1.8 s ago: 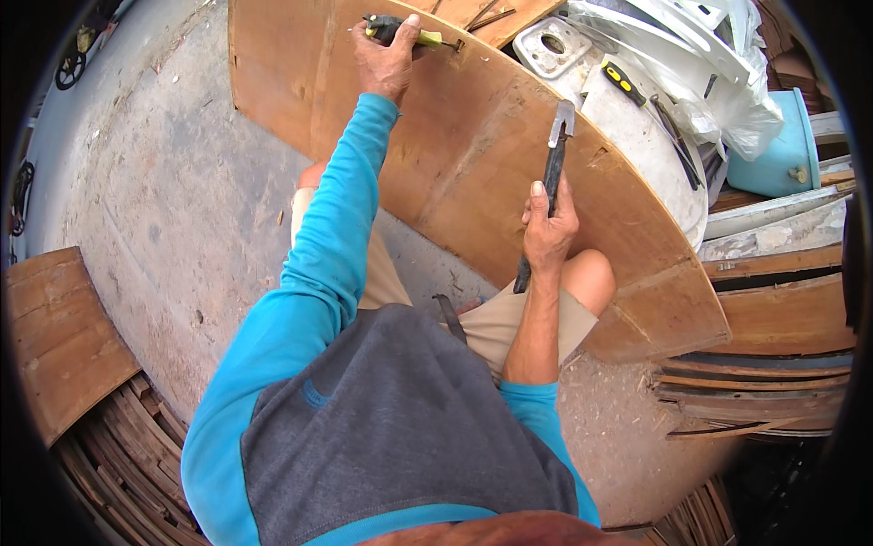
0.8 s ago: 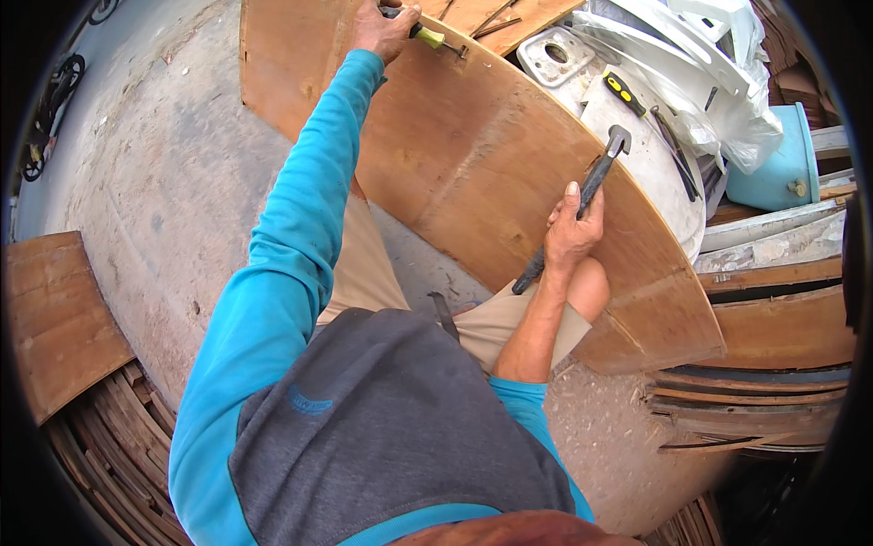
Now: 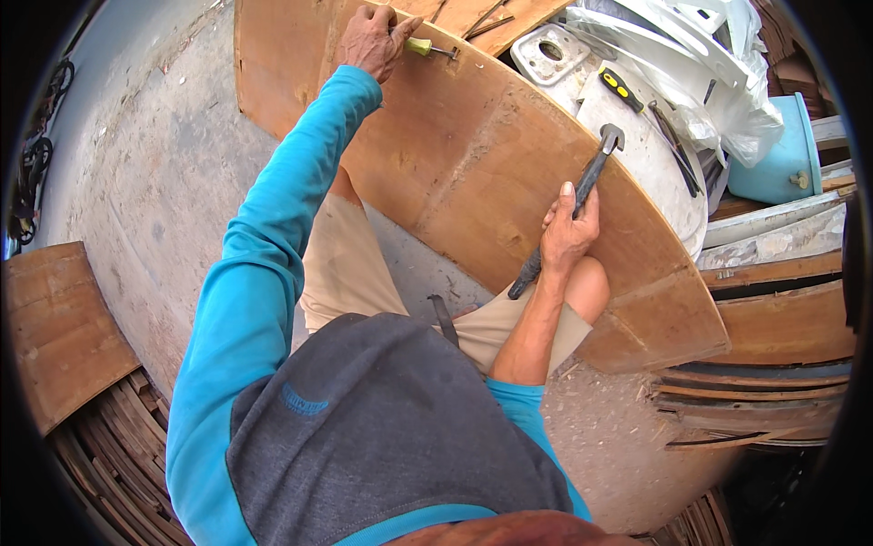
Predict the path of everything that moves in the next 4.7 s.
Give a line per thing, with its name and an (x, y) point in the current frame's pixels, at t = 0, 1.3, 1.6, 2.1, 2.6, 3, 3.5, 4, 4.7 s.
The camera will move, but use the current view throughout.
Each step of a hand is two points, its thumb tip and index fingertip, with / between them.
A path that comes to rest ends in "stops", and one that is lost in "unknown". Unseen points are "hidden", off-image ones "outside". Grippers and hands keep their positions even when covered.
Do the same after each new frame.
claw hammer with black handle: (574, 207) (557, 208) (562, 208) (565, 210) (564, 212) (564, 214) (561, 205) (517, 149) (564, 171)
screwdriver with thick grey and pale yellow handle: (406, 42) (415, 54) (410, 57) (410, 56) (425, 23) (422, 37) (427, 51) (467, 46) (510, 82)
left hand: (416, 25)/(391, 23) (409, 63)/(410, 50) (405, 67)/(400, 55) (407, 66)/(406, 50) (440, 28)/(410, 8) (442, 39)/(412, 19) (450, 59)/(420, 31) (479, 66)/(469, 29) (516, 104)/(537, 81)
right hand: (567, 185)/(579, 175) (556, 179)/(564, 171) (559, 184)/(566, 174) (559, 185)/(567, 175) (561, 186)/(565, 179) (561, 187)/(567, 178) (552, 188)/(573, 168) (507, 144)/(528, 110) (549, 153)/(558, 141)

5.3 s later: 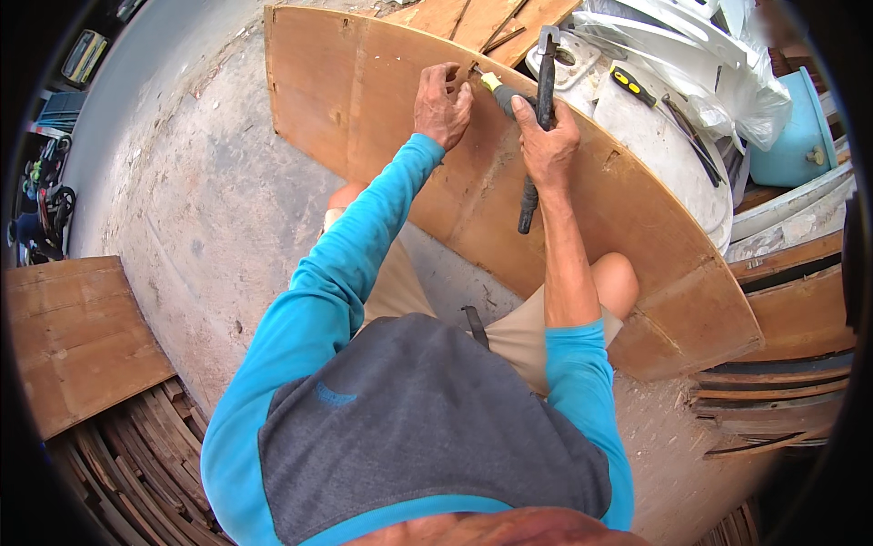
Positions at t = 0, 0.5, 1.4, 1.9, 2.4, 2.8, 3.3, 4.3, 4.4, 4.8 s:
claw hammer with black handle: (540, 127) (588, 136) (607, 160) (590, 159) (507, 110) (454, 99) (430, 76) (520, 106) (549, 126) (590, 178)
screwdriver with thick grey and pale yellow handle: (503, 96) (533, 127) (548, 138) (535, 136) (498, 94) (482, 95) (471, 83) (499, 99) (523, 115) (549, 155)
left hand: (469, 91)/(459, 65) (471, 79)/(461, 78) (468, 74)/(461, 72) (468, 79)/(457, 76) (487, 91)/(479, 75) (486, 100)/(478, 73) (479, 95)/(472, 74) (473, 73)/(462, 68) stops
right hand: (516, 101)/(530, 107) (546, 134)/(563, 148) (565, 140)/(577, 154) (551, 138)/(564, 151) (502, 95)/(528, 104) (477, 104)/(506, 117) (461, 87)/(488, 94) (513, 104)/(532, 113) (539, 126)/(557, 136) (567, 167)/(581, 173)

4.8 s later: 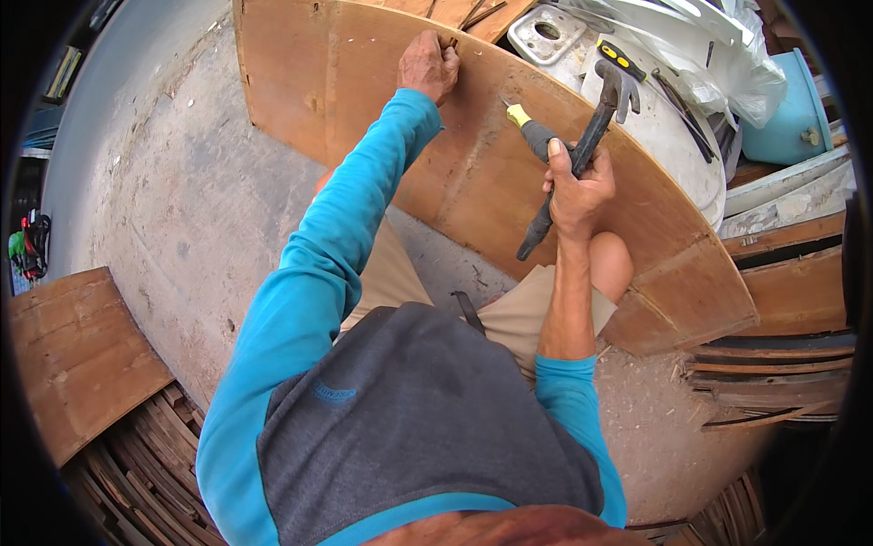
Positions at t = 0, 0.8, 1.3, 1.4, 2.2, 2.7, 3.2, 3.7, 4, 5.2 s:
claw hammer with black handle: (578, 160) (564, 161) (555, 164) (557, 163) (495, 180) (431, 224) (412, 269) stops
screwdriver with thick grey and pale yellow handle: (533, 132) (517, 139) (510, 140) (511, 140) (462, 165) (381, 191) (447, 152) (479, 78) (464, 63) (490, 69)
left hand: (449, 48)/(438, 47) (449, 53)/(440, 51) (446, 49)/(437, 48) (446, 49)/(437, 48) (435, 62)/(422, 68) (381, 172)/(369, 169) (443, 131)/(453, 131) (454, 75)/(448, 53) (449, 79)/(443, 58) (461, 52)/(454, 47)
right hand: (553, 144)/(568, 150) (537, 147)/(550, 153) (531, 148)/(544, 155) (532, 147)/(545, 154) (476, 165)/(494, 173) (423, 216)/(436, 222) (448, 166)/(454, 148) (473, 81)/(486, 59) (454, 65)/(476, 60) (477, 76)/(494, 59)

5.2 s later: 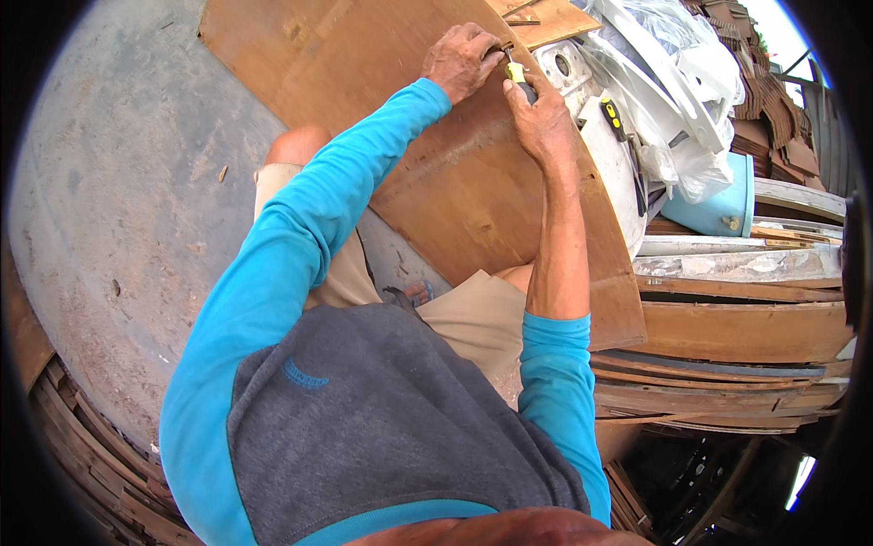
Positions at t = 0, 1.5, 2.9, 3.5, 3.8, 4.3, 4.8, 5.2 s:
screwdriver with thick grey and pale yellow handle: (522, 86) (519, 131) (469, 183) (567, 102) (563, 63) (597, 49) (546, 36) (585, 43)
left hand: (500, 55)/(496, 47) (498, 52)/(493, 44) (493, 46)/(476, 37) (465, 64)/(452, 9) (442, 91)/(412, 19) (444, 96)/(413, 22) stops
right hand: (512, 88)/(526, 78) (509, 135)/(513, 136) (462, 185)/(467, 178) (556, 113)/(576, 96) (556, 57)/(590, 54) (656, 29)/(644, 21) (609, 28)/(601, 17) (634, 36)/(629, 23)

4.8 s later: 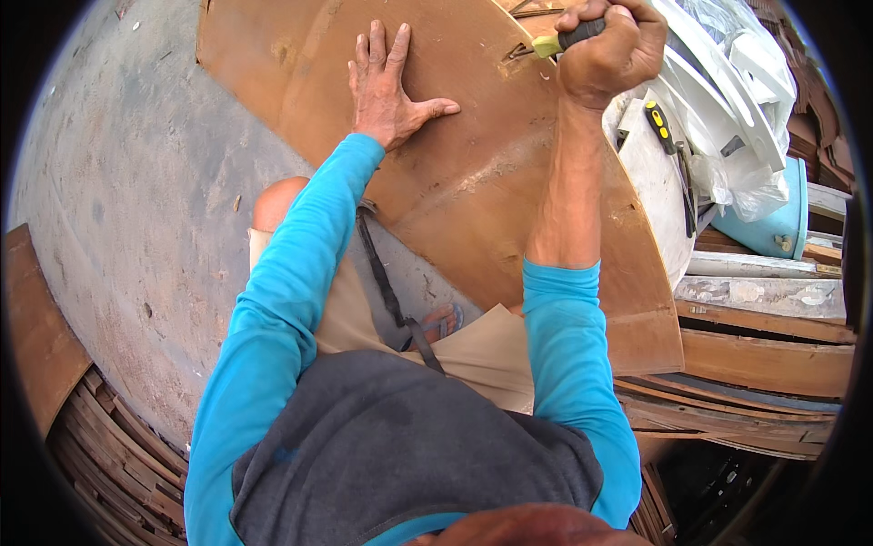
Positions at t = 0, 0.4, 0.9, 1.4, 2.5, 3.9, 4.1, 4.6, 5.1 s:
screwdriver with thick grey and pale yellow handle: (569, 37) (623, 46) (582, 39) (568, 51) (564, 120) (591, 260) (582, 264) (562, 231) (477, 31)
right hand: (654, 22)/(642, 7) (690, 36)/(681, 15) (650, 11)/outside (551, 25)/(571, 15) (582, 116)/(592, 107) (594, 253)/(609, 242) (585, 256)/(600, 245) (565, 218)/(582, 209) (478, 16)/(509, 17)

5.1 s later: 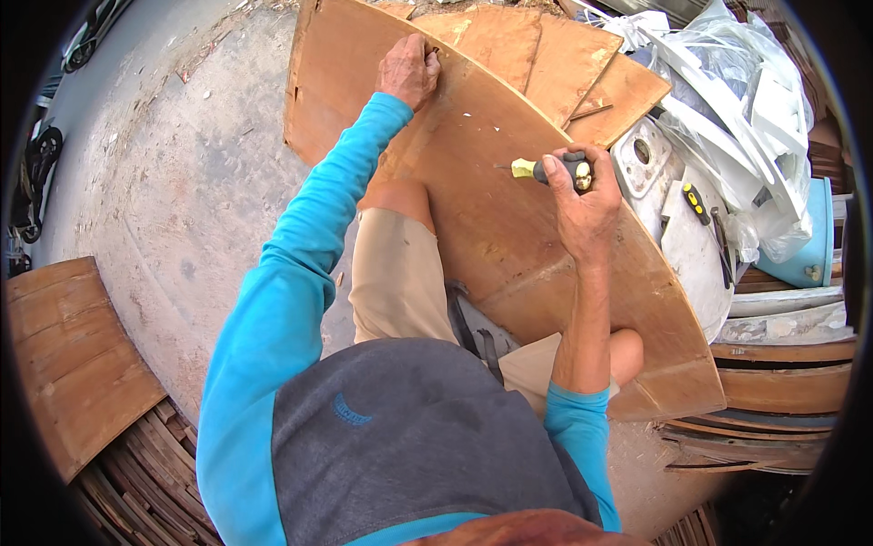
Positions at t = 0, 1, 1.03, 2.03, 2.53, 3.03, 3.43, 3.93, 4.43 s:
screwdriver with thick grey and pale yellow handle: (548, 171) (484, 13) (487, 14) (474, 14) (495, 3) (468, 16) (468, 17) (485, 44) (466, 48)
left hand: (434, 55)/(424, 53) (436, 62)/(429, 58) (437, 63)/(429, 59) (435, 62)/(429, 57) (434, 59)/(428, 54) (436, 62)/(430, 57) (437, 59)/(432, 54) (422, 70)/(415, 60) (437, 28)/(436, 27)
right hand: (548, 160)/(569, 152) outside outside outside outside outside outside (464, 31)/(499, 32) (440, 43)/(481, 36)

